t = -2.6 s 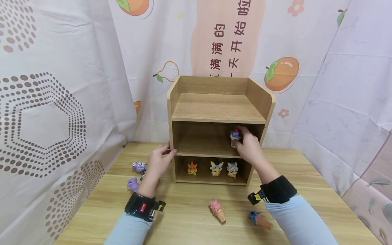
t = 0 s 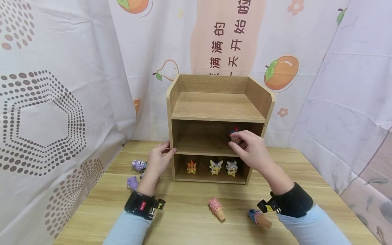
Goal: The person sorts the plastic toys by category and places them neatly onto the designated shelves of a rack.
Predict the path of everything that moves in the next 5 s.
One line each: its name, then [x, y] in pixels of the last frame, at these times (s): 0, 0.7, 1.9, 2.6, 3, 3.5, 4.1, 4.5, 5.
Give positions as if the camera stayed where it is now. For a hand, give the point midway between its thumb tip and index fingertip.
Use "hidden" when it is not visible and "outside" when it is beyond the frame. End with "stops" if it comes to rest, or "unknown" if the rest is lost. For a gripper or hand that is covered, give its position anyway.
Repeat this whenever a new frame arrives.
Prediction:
blue Stitch ice cream cone figurine: [260, 218] [260, 218] [260, 218] [260, 218] [260, 218] [258, 217] [257, 214] [253, 206] [251, 199]
right hand: [235, 142] [238, 155] [248, 195] [256, 209] [259, 216] [261, 216] [261, 213] [259, 209] [256, 200]

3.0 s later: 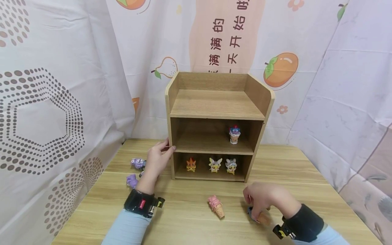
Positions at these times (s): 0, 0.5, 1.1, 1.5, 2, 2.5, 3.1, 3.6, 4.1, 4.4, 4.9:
blue Stitch ice cream cone figurine: [258, 216] [258, 215] [256, 211] [252, 204] [250, 196] [251, 193] [252, 194] [250, 192] [249, 190] [247, 187] [244, 181]
right hand: [258, 213] [260, 214] [261, 210] [258, 206] [255, 197] [255, 197] [259, 199] [255, 196] [253, 193] [250, 190] [246, 183]

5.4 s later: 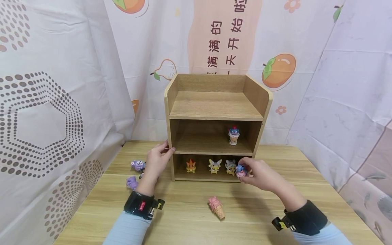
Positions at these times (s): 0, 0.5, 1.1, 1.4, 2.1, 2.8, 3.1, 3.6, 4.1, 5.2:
blue Stitch ice cream cone figurine: [241, 173] [239, 163] [236, 150] [233, 145] [227, 139] [223, 133] [221, 133] stops
right hand: [243, 174] [242, 164] [239, 150] [237, 145] [230, 138] [226, 132] stops

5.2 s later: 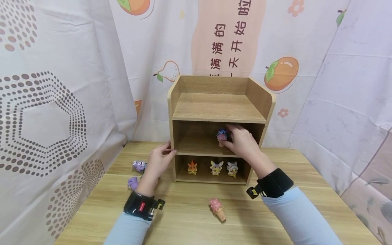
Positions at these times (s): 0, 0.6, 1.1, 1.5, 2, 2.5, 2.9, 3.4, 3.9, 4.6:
left hand: [176, 146] [171, 141] [172, 140] [182, 144] [200, 155] [214, 172] [218, 185] [222, 199] [223, 208] [222, 214]
right hand: [227, 134] [239, 138] [253, 140] [269, 139] [270, 139] [265, 141] [261, 142] [259, 144] stops

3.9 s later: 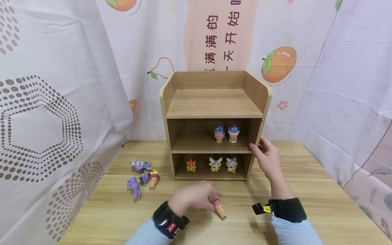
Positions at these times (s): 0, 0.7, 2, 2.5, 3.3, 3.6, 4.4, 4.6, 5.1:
pink ice cream cone figurine: [218, 207] [219, 207] [218, 194] [217, 182] [212, 164] [207, 159] [194, 147] [196, 147] [198, 144]
left hand: [221, 205] [221, 211] [221, 195] [222, 184] [216, 165] [211, 158] [197, 145] [199, 145] [203, 141]

